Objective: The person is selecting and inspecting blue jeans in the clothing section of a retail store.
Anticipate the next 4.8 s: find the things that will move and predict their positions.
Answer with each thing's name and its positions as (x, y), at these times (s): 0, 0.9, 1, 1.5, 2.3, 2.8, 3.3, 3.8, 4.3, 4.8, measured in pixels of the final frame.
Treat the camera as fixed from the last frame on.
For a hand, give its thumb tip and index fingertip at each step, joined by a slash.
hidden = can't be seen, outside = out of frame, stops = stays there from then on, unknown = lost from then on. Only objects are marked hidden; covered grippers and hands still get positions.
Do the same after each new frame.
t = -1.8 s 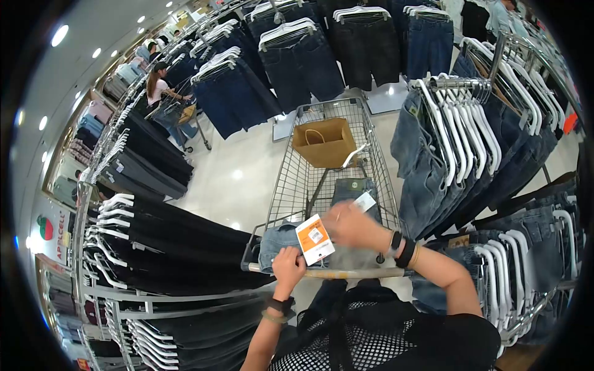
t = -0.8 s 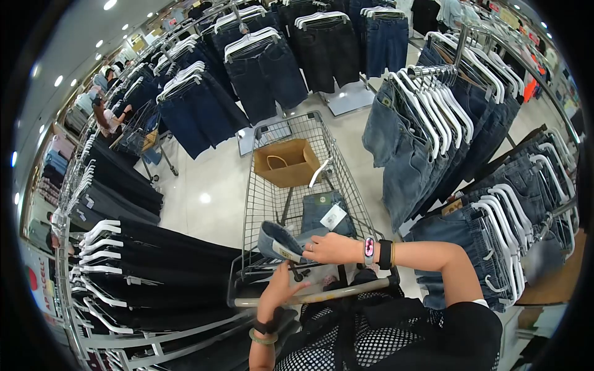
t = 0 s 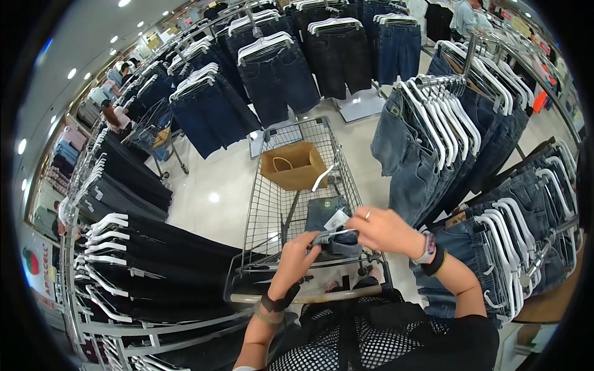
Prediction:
light blue denim shorts: (336, 241) (307, 221) (309, 218) (299, 231) (308, 256) (317, 261) (314, 252) (312, 251) (317, 259) (320, 256)
metal shopping cart: (302, 202) (302, 202) (302, 202) (302, 202) (302, 202) (302, 202) (302, 202) (302, 202) (302, 202) (275, 212)
left hand: (319, 247)/(320, 234) (209, 210)/(217, 200) (231, 200)/(238, 199) (224, 210)/(233, 203) (200, 287)/(201, 279) (248, 276)/(245, 284) (252, 262)/(247, 270) (258, 278)/(250, 278) (255, 278)/(246, 275) (264, 279)/(257, 276)
right hand: (362, 236)/(353, 227) (382, 188)/(393, 156) (374, 203)/(376, 184) (392, 228)/(391, 214) (393, 282)/(395, 273) (365, 276)/(374, 276) (369, 257)/(378, 258) (382, 272)/(384, 263) (381, 284)/(383, 277) (386, 276)/(391, 273)

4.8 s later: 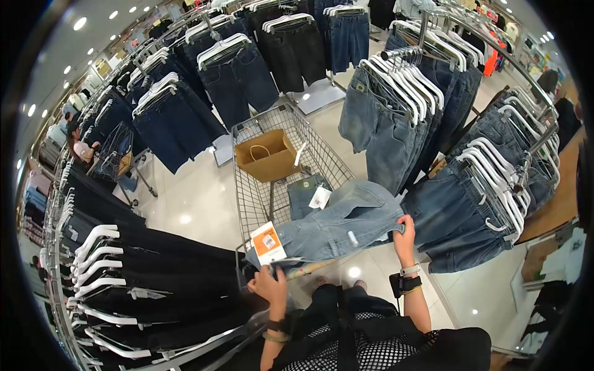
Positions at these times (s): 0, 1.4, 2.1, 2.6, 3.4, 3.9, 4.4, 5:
light blue denim shorts: (329, 225) (345, 160) (339, 151) (332, 139) (323, 147) (318, 163) (327, 171) (332, 157)
metal shopping cart: (283, 184) (319, 138) (317, 136) (310, 128) (302, 134) (295, 137) (295, 137) (299, 86)
left hand: (278, 268)/(269, 267) (295, 180)/(283, 183) (293, 173)/(280, 180) (286, 162)/(274, 169) (278, 165)/(268, 175) (276, 184)/(266, 184) (281, 197)/(274, 199) (207, 224)/(201, 230)
right hand: (396, 228)/(400, 223) (392, 160)/(400, 153) (382, 146)/(387, 140) (371, 133)/(377, 128) (363, 131)/(368, 125) (365, 146)/(371, 139) (380, 158)/(385, 151) (441, 149)/(434, 134)

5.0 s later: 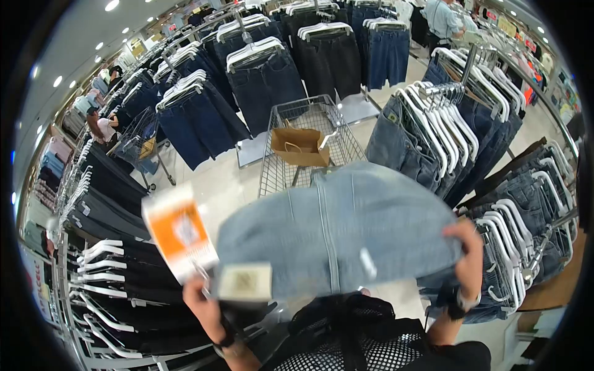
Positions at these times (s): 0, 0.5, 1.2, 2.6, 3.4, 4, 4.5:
light blue denim shorts: (334, 234) (323, 255) (305, 229) (337, 212) (333, 203) (335, 213) (337, 220)
metal shopping cart: (309, 153) (309, 153) (309, 153) (309, 153) (305, 164) (299, 163) (285, 161)
left hand: (204, 267)/(198, 271) (252, 317)/(250, 314) (228, 223)/(218, 220) (287, 229)/(279, 223) (289, 190)/(282, 184) (279, 217)/(273, 214) (269, 229)/(265, 230)
right hand: (457, 232)/(454, 216) (421, 291)/(407, 280) (377, 193)/(389, 182) (373, 201)/(370, 194) (350, 202)/(352, 192) (350, 206)/(353, 197) (357, 216)/(360, 206)

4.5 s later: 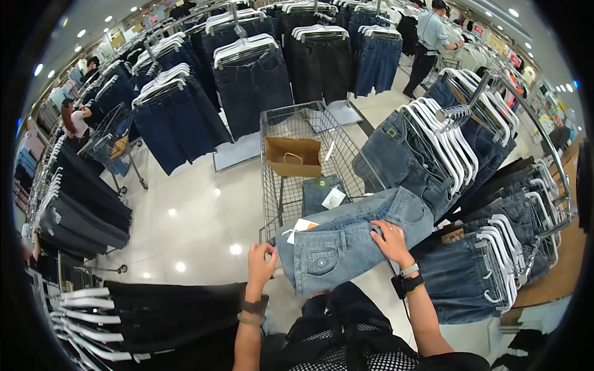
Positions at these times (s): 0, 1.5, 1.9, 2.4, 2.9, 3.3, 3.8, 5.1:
metal shopping cart: (306, 181) (308, 167) (303, 170) (309, 180) stops
white clip hanger: (329, 150) (345, 114) (376, 165) (391, 204) (391, 207) (386, 209) (386, 209) (393, 209)
left hand: (276, 253)/(272, 254) (265, 258)/(261, 256) (268, 251)/(265, 251) (276, 345)/(280, 342) (304, 358)/(308, 353) (327, 363)/(330, 358) (332, 359)/(334, 353) (315, 342)/(316, 331)
right hand: (373, 235)/(374, 224) (365, 118)/(358, 120) (415, 185)/(405, 181) (406, 244)/(406, 230) (409, 245)/(403, 237) (409, 243)/(404, 234) (408, 243)/(402, 233) (409, 240)/(410, 241)

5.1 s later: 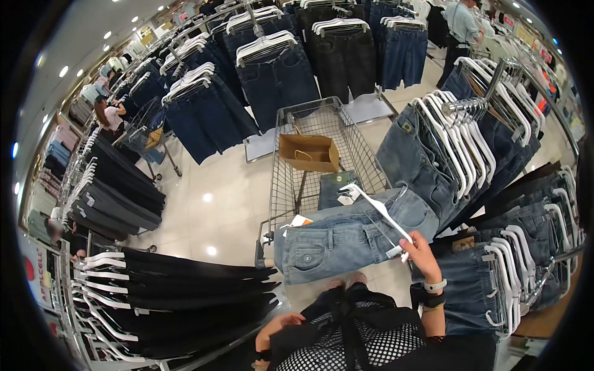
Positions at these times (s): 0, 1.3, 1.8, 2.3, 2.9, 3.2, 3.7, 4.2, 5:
light blue denim shorts: (351, 237) (351, 237) (355, 239) (350, 238) (353, 238) (350, 239) (344, 217) (353, 245) (341, 237)
white clip hanger: (379, 208) (349, 229) (367, 174) (366, 175) (361, 183) stops
left hand: (297, 329)/(301, 319) (301, 255)/(298, 246) (303, 239)/(294, 221) (303, 248)/(297, 235) (285, 255)/(273, 248) (274, 241)/(262, 235) (245, 242)/(230, 236) (203, 279)/(186, 278) (196, 237)/(177, 234)
right hand: (400, 243)/(403, 243) (390, 223)/(397, 220) (400, 177)/(408, 184) (368, 182)/(373, 178) (413, 224)/(413, 202) (420, 219)/(424, 195) (440, 212)/(452, 205) (482, 242)/(488, 237) (468, 184)/(470, 172)

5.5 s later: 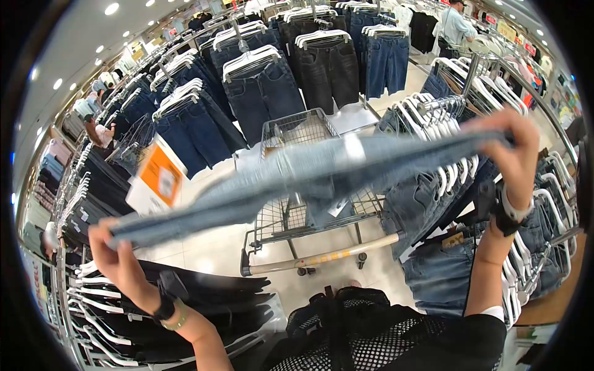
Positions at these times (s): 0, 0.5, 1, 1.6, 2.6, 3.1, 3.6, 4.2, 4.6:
light blue denim shorts: (306, 181) (335, 276) (319, 248) (324, 251) (325, 236) (302, 224) (295, 223) (276, 221) (276, 221)
white clip hanger: (345, 189) (345, 189) (345, 189) (345, 189) (345, 189) (340, 181) (332, 156) (282, 200) (278, 201)
left hand: (122, 240)/(112, 238) (196, 315)/(192, 311) (249, 240)/(245, 234) (278, 250)/(269, 234) (265, 231)/(259, 223) (245, 229)/(243, 219) (242, 225)/(242, 218) (235, 217)/(235, 208) (238, 223)/(236, 217)
right hand: (479, 142)/(477, 129) (459, 289)/(455, 280) (375, 218)/(376, 204) (375, 223)/(373, 204) (369, 196)/(371, 189) (339, 192)/(348, 200) (355, 155)/(359, 161) (343, 175)/(346, 182) (335, 181)/(332, 185)

